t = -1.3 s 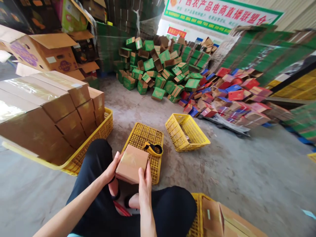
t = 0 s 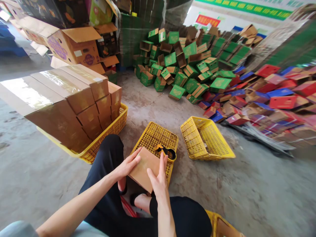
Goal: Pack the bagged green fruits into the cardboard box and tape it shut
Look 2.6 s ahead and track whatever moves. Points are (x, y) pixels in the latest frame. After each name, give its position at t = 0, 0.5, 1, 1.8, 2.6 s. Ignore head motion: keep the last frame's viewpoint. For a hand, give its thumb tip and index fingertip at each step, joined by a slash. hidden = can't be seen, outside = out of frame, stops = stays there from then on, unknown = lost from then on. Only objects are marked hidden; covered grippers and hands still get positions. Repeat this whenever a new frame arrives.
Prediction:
right hand: (150, 167)/(163, 153) (151, 168)/(162, 154) (150, 162)/(160, 150) (150, 158)/(158, 145) (148, 166)/(157, 148)

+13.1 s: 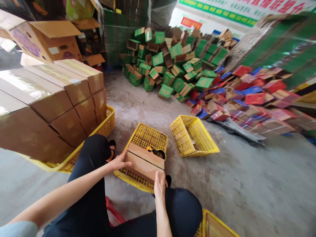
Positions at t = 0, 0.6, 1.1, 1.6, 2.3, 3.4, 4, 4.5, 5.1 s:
brown cardboard box with loose flaps: (143, 163) (143, 165) (142, 169) (142, 171) (143, 167) stops
right hand: (157, 169)/(161, 171) (174, 177)/(162, 177) (151, 179)/(150, 177) (150, 175)/(145, 170) (155, 169)/(153, 164) (159, 167)/(160, 168) (149, 168)/(158, 152) (153, 167)/(159, 153) (154, 160)/(157, 152)

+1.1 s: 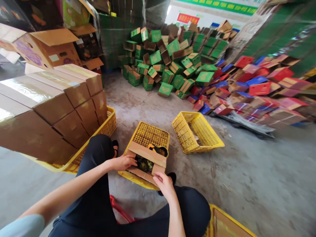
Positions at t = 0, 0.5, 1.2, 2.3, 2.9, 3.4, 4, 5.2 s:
brown cardboard box with loose flaps: (144, 165) (144, 168) (145, 163) (145, 165) (146, 164) (145, 164) (145, 165) (150, 163)
bagged green fruit: hidden hidden hidden (151, 164) (151, 164) (151, 164) (151, 164) (154, 173)
bagged green fruit: hidden hidden hidden (140, 156) (140, 156) (140, 156) (140, 156) (145, 160)
left hand: (131, 166)/(137, 167) (137, 163)/(136, 165) (134, 160)/(134, 150) (137, 173)/(135, 150) (133, 174)/(135, 151) (131, 176)/(135, 152) (132, 176)/(134, 154) (139, 166)/(146, 156)
right hand: (154, 175)/(153, 173) (153, 171)/(148, 167) (157, 165)/(155, 160) (161, 162)/(162, 163) (152, 165)/(160, 149) (156, 164)/(161, 150) (156, 156)/(159, 148) (158, 165)/(153, 164)

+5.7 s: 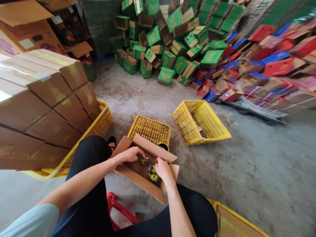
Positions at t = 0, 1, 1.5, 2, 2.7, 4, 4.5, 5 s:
bagged green fruit: hidden hidden hidden (152, 161) (151, 157) (148, 161) (149, 160) (145, 162)
bagged green fruit: (143, 160) (141, 170) (142, 164) (142, 158) (134, 164) hidden hidden hidden
left hand: (135, 158)/(145, 159) (137, 156)/(144, 152) (143, 172)/(145, 172) (139, 160)/(140, 157) (148, 157)/(150, 152) (140, 155)/(144, 156) (141, 160)/(145, 156) (139, 150)/(144, 157)
right hand: (159, 164)/(155, 161) (155, 159)/(153, 157) (158, 170)/(151, 158) (155, 156)/(154, 159) (159, 151)/(157, 152) (158, 164)/(157, 161) (159, 164)/(158, 160) (155, 165)/(152, 161)

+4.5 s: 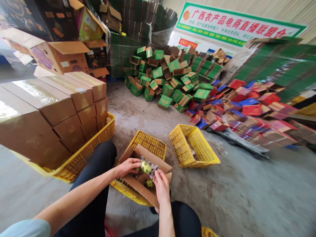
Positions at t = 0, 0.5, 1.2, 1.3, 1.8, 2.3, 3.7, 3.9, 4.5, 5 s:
left hand: (142, 165)/(144, 164) (140, 157)/(142, 165) (140, 168)/(142, 153) (140, 169)/(143, 154) (140, 172)/(145, 158) (142, 166)/(143, 161) (141, 169)/(142, 164) (142, 173)/(142, 164) (140, 162)/(143, 159) (140, 160)/(140, 163)
right hand: (156, 171)/(155, 169) (152, 172)/(150, 169) (153, 172)/(151, 171) (154, 172)/(152, 172) (151, 172)/(150, 166) (152, 172)/(151, 169) (146, 174)/(147, 171) (143, 175)/(146, 166) (145, 175)/(148, 166) (146, 174)/(147, 166)

